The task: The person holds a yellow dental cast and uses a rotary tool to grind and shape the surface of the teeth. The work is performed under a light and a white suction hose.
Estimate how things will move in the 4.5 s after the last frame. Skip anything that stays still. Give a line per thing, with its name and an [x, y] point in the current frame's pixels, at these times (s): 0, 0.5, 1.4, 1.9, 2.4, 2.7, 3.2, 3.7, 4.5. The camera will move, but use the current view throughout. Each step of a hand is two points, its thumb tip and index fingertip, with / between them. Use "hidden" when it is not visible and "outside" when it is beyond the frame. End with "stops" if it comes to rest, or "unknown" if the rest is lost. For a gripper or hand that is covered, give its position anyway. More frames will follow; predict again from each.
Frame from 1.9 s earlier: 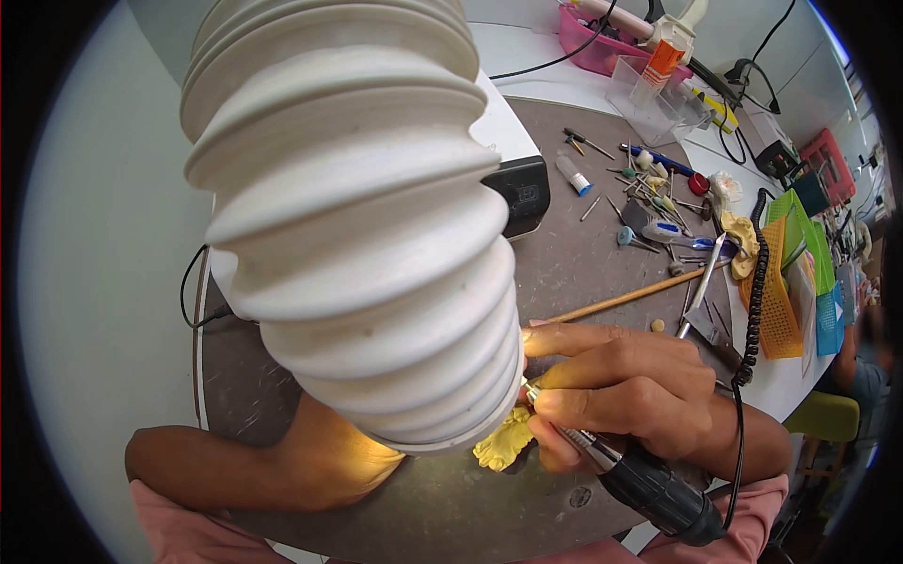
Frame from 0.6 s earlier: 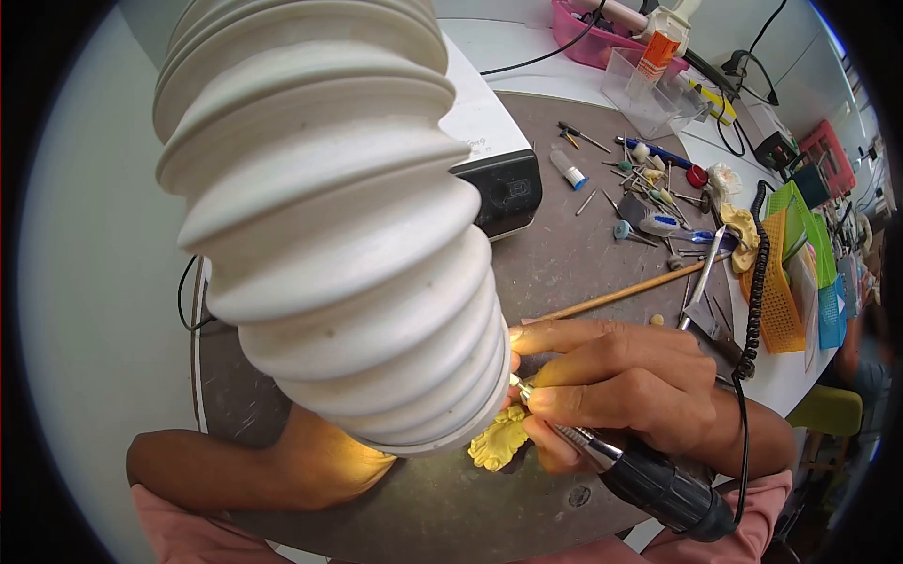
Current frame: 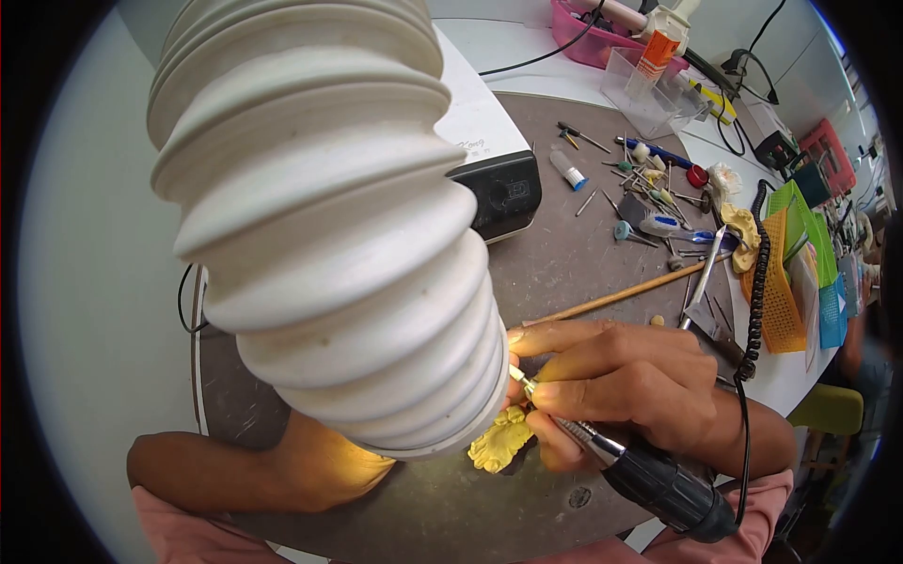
black and silver rotary handpiece: [642, 472] [640, 476] [628, 481] [635, 475] [634, 479] [633, 478] [639, 477] [640, 478] [628, 500]
left hand: [433, 389]/[436, 356] [451, 380]/[459, 334] [410, 357]/[418, 342] [443, 368]/[453, 345] [438, 358]/[450, 337] [437, 356]/[444, 338] [437, 373]/[448, 343] [445, 381]/[456, 349] [446, 414]/[443, 348]
right hand: [524, 424]/[537, 392] [520, 420]/[540, 391] [521, 431]/[538, 390] [522, 428]/[538, 394] [519, 426]/[537, 396] [520, 426]/[539, 392] [519, 426]/[539, 389] [520, 437]/[541, 399] [526, 430]/[538, 428]

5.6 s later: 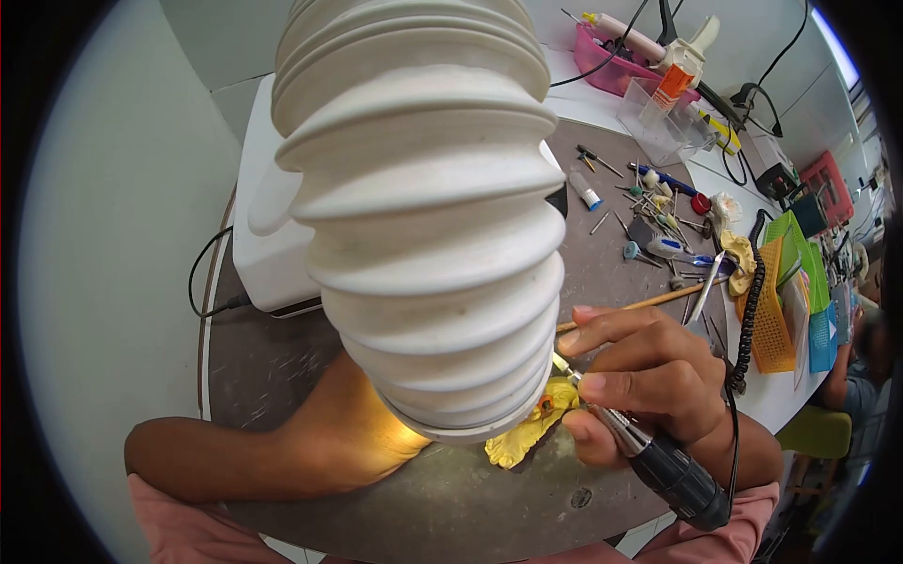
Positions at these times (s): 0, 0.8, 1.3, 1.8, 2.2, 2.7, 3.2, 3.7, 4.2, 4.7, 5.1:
left hand: [479, 413]/[482, 370] [474, 414]/[480, 385] [470, 433]/[481, 382] [467, 432]/[477, 382] [462, 430]/[472, 383] [465, 425]/[475, 380] [468, 425]/[480, 376] [465, 426]/[475, 370] [431, 402]/[449, 335] [462, 424]/[473, 375] [463, 420]/[476, 368]
right hand: [543, 415]/[579, 388] [540, 418]/[556, 394] [542, 416]/[554, 394] [542, 415]/[555, 394] [542, 411]/[555, 389] [545, 406]/[557, 388] [533, 421]/[560, 395] stops

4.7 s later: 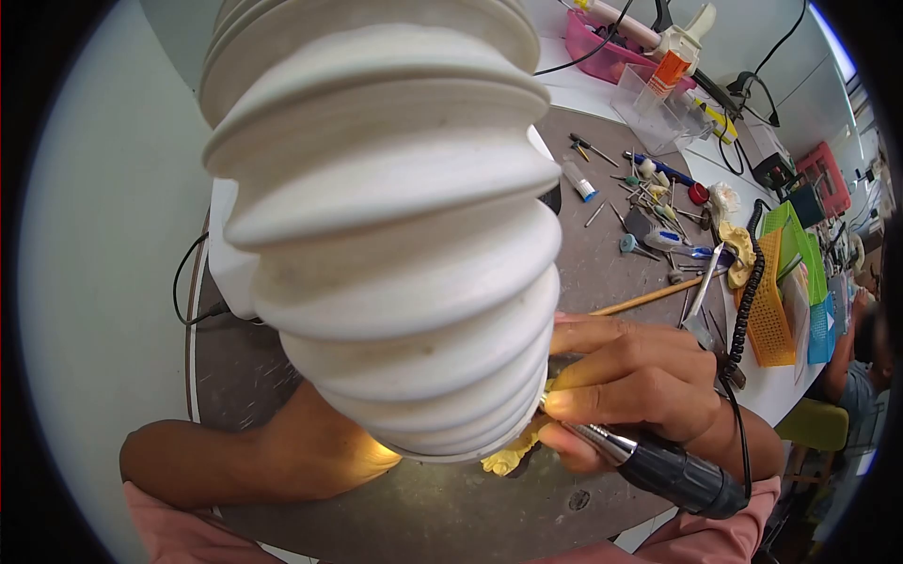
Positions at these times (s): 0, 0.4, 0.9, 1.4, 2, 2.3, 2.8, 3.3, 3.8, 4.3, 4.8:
left hand: [454, 426]/[464, 374] [454, 422]/[466, 367] [451, 424]/[463, 366] [444, 428]/[458, 363] [448, 425]/[461, 367] [446, 419]/[461, 363] [453, 423]/[465, 383] [454, 429]/[467, 383] [449, 429]/[460, 374] [445, 418]/[452, 368] [432, 419]/[439, 364]

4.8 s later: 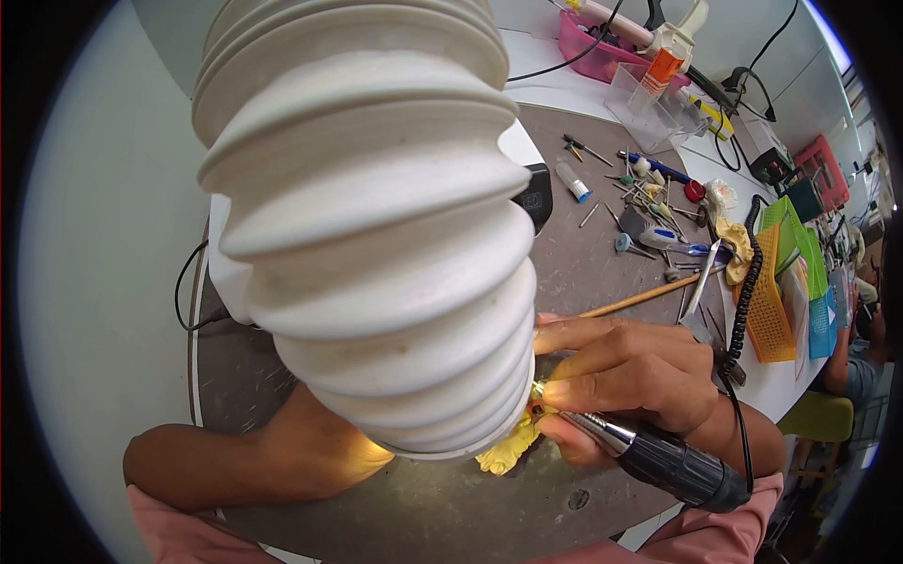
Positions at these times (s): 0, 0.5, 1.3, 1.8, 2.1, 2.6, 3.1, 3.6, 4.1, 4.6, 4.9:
left hand: [431, 420]/[437, 366] [453, 422]/[466, 381] [449, 425]/[458, 382] [440, 427]/[455, 385] [449, 430]/[463, 392] [448, 430]/[460, 397] [431, 432]/[448, 404] [419, 431]/[439, 404] [420, 440]/[440, 408] [426, 431]/[445, 402] [426, 438]/[448, 406]

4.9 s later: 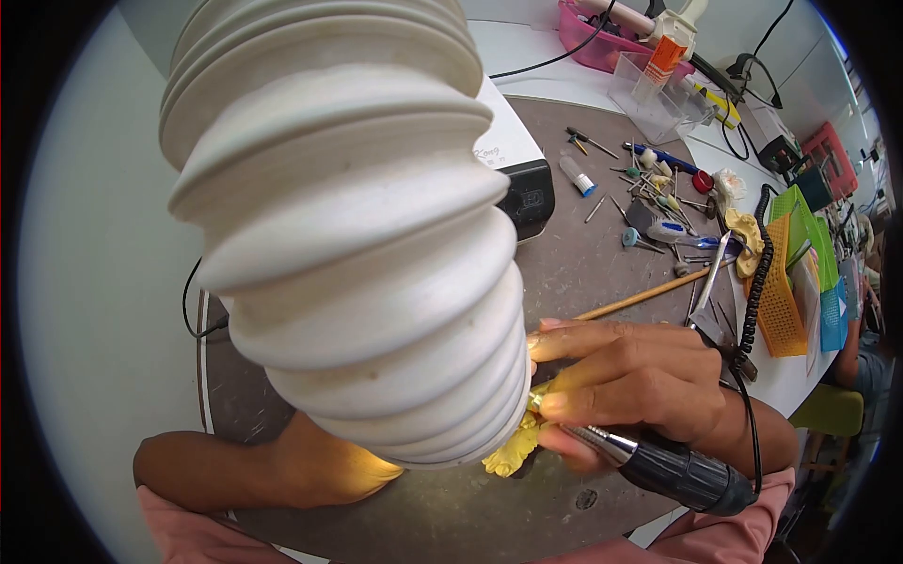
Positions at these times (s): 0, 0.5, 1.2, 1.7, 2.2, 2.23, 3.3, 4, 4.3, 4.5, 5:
black and silver rotary handpiece: [649, 464] [649, 458] [652, 460] [653, 463] [650, 465] [650, 462] [648, 461] [650, 457] [650, 456] [650, 459] [661, 447]
left hand: [432, 438]/[455, 406] [435, 440]/[461, 407] [440, 432]/[457, 388] [453, 428]/[460, 386] [439, 432]/[456, 394] [439, 432]/[457, 397] [434, 432]/[454, 399] [424, 431]/[446, 401] [416, 447]/[444, 419] unknown
right hand: [534, 419]/[547, 399] [533, 419]/[547, 399] [531, 425]/[551, 406] [533, 428]/[550, 410] [536, 417]/[548, 402] [537, 415]/[549, 399] [525, 433]/[547, 401] [527, 431]/[548, 401] [527, 430]/[550, 398] [526, 431]/[550, 396] [536, 432]/[561, 386]

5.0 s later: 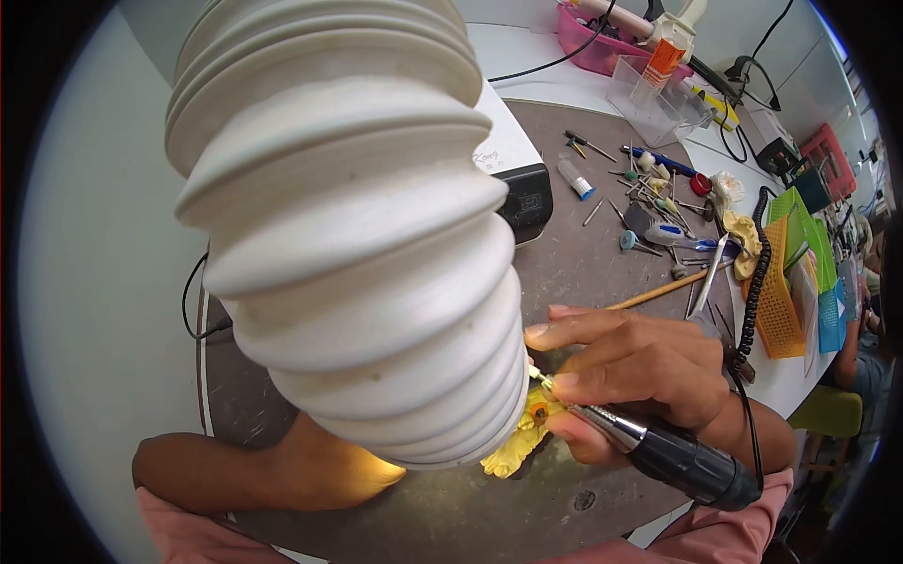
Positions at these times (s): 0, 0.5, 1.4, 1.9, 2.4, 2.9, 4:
black and silver rotary handpiece: [657, 448] [643, 474] [638, 470] [638, 466] [641, 472] [646, 463] [644, 462]
left hand: [409, 435]/[432, 413] [469, 431]/[475, 380] [468, 436]/[472, 379] [453, 411]/[459, 374] [456, 422]/[466, 384] [452, 428]/[467, 392] [448, 426]/[461, 377]
right hand: [534, 433]/[558, 388] [537, 428]/[552, 409] [527, 425]/[539, 404] [526, 425]/[544, 404] [529, 425]/[545, 407] [533, 417]/[544, 396] [530, 417]/[546, 398]

